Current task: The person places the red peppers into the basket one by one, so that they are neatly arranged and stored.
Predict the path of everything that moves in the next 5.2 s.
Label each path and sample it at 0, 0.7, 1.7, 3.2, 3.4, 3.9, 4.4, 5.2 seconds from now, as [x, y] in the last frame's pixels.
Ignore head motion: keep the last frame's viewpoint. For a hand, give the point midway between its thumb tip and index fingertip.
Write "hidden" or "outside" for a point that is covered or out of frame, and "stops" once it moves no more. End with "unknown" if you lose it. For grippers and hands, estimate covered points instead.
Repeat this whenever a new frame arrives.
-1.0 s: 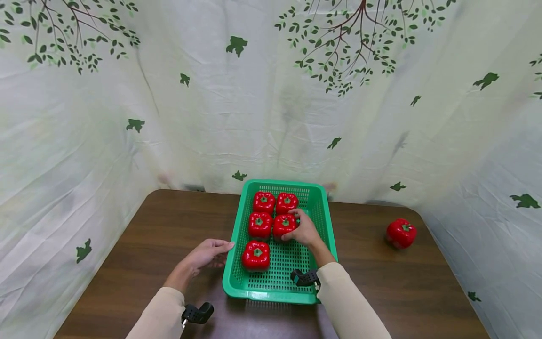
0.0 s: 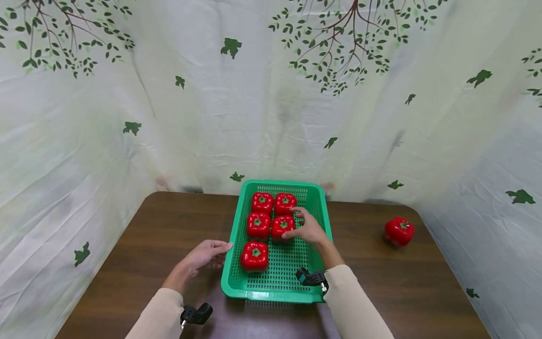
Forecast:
red bell pepper: [399, 232] [399, 232] [399, 232] [399, 232] [399, 229] [398, 228] [395, 229] [384, 230]
right hand: [279, 221] [297, 224] [361, 227] [397, 227] [396, 227] [394, 228] [391, 228] [380, 228]

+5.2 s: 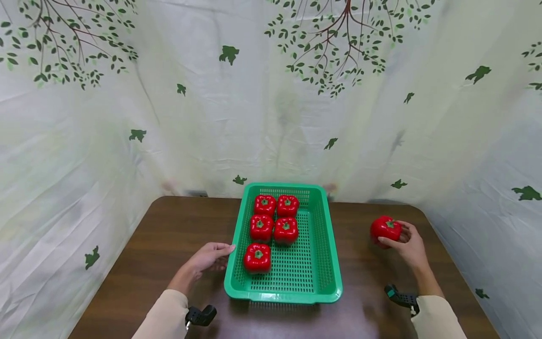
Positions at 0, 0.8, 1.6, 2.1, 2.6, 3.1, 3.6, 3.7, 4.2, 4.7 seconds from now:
red bell pepper: [386, 231] [378, 238] [372, 241] [364, 238] [348, 231] [330, 233] [315, 236] [312, 237] [299, 242] [290, 247]
right hand: [383, 229] [375, 234] [369, 237] [360, 233] [344, 227] [325, 228] [311, 231] [308, 232] [293, 237] [284, 244]

